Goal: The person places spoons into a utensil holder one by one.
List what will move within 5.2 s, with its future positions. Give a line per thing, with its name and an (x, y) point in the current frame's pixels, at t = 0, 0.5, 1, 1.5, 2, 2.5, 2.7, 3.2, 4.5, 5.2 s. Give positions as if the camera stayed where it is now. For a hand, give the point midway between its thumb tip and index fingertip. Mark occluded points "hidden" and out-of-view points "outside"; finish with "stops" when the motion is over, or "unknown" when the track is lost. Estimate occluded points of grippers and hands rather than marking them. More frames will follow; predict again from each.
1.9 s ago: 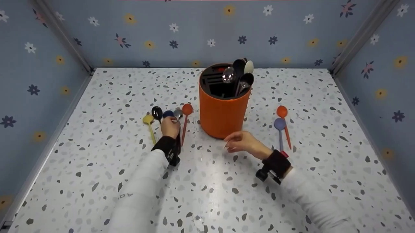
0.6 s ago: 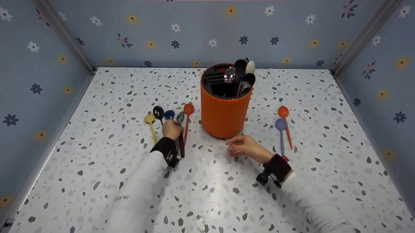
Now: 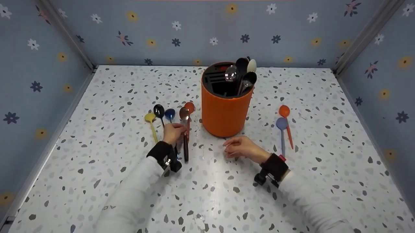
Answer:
steel spoon with dark brown handle: (185, 133) (193, 136) (201, 138) (204, 138) (204, 135) (205, 126) (206, 121) (208, 108) (211, 55) (211, 57)
left hand: (184, 124) (190, 126) (196, 128) (198, 128) (199, 124) (200, 115) (200, 110) (203, 95) (206, 46) (206, 49)
right hand: (221, 145) (214, 148) (205, 151) (203, 153) (204, 150) (205, 142) (205, 138) (207, 125) (214, 79) (216, 77)

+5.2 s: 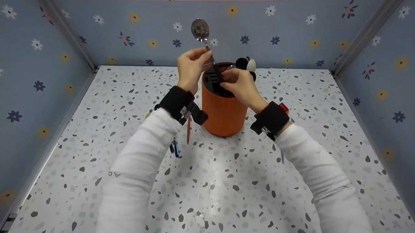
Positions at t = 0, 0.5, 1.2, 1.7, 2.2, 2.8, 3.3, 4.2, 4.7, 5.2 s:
steel spoon with dark brown handle: (211, 57) (209, 79) stops
orange plastic spoon: (189, 127) (189, 127) (189, 127) (189, 127) (189, 127) (189, 127) (191, 121) (194, 129) (199, 129) (204, 126)
left hand: (206, 49) (199, 59) (186, 78) (184, 91) (184, 107) (185, 115) (186, 117) (191, 126) (195, 128) (198, 131)
right hand: (216, 77) (216, 82) (213, 99) (211, 113) (213, 124) (213, 134) (215, 137) (215, 140) (215, 142) (215, 144)

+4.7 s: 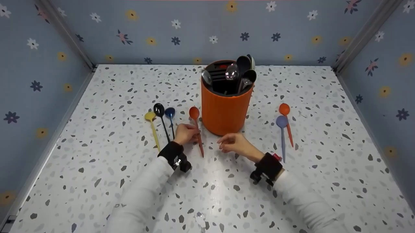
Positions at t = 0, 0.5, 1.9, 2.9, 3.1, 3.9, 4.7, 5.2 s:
orange plastic spoon: (198, 131) (202, 133) (211, 129) (209, 110) (210, 102) (214, 69) (210, 57) (209, 59)
left hand: (195, 127) (198, 130) (207, 126) (207, 107) (207, 100) (212, 69) (208, 54) (205, 58)
right hand: (215, 142) (215, 144) (215, 145) (215, 128) (216, 122) (220, 93) (215, 77) (213, 78)

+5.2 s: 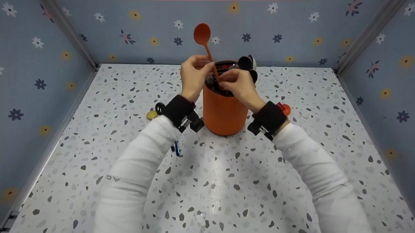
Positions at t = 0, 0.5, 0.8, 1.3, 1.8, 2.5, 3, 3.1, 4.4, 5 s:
orange plastic spoon: (211, 59) (218, 81) stops
metallic blue spoon: (177, 148) (177, 148) (177, 148) (177, 148) (177, 148) (177, 148) (175, 130) (175, 130) (180, 132) (190, 133)
left hand: (207, 58) (192, 62) (182, 72) (174, 89) (169, 103) (169, 115) (169, 119) (169, 120) (176, 125) (185, 127)
right hand: (215, 78) (213, 89) (212, 102) (213, 115) (214, 125) (216, 134) (217, 139) (218, 140) (217, 143) (217, 144)

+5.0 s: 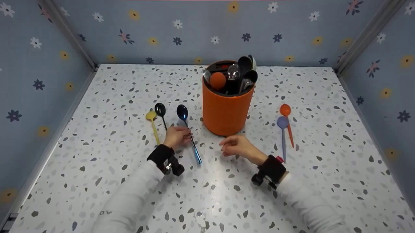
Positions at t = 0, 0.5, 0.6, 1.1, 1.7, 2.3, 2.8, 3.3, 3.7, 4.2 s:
metallic blue spoon: (190, 134) (203, 136) (205, 136) (208, 135) (210, 129) (216, 105) (224, 75) (234, 52) (237, 49) (239, 58)
left hand: (185, 127) (198, 129) (199, 129) (203, 129) (206, 121) (213, 98) (221, 68) (231, 47) (235, 44) (236, 55)
right hand: (217, 145) (212, 151) (211, 151) (211, 151) (213, 146) (217, 126) (222, 100) (230, 80) (233, 74) (234, 76)

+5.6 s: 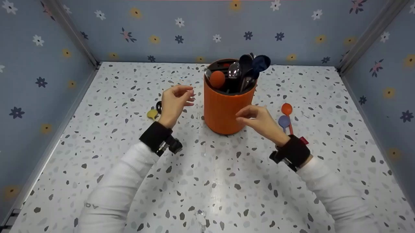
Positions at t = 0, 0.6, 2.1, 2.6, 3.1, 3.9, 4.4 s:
glossy black spoon: (159, 107) (159, 107) (159, 107) (168, 126) (171, 127) (186, 126) (198, 129)
left hand: (188, 87) (178, 103) (161, 119) (164, 120) (167, 123) (183, 122) (195, 125)
right hand: (232, 115) (233, 125) (229, 143) (230, 146) (228, 147) (226, 147) (222, 148)

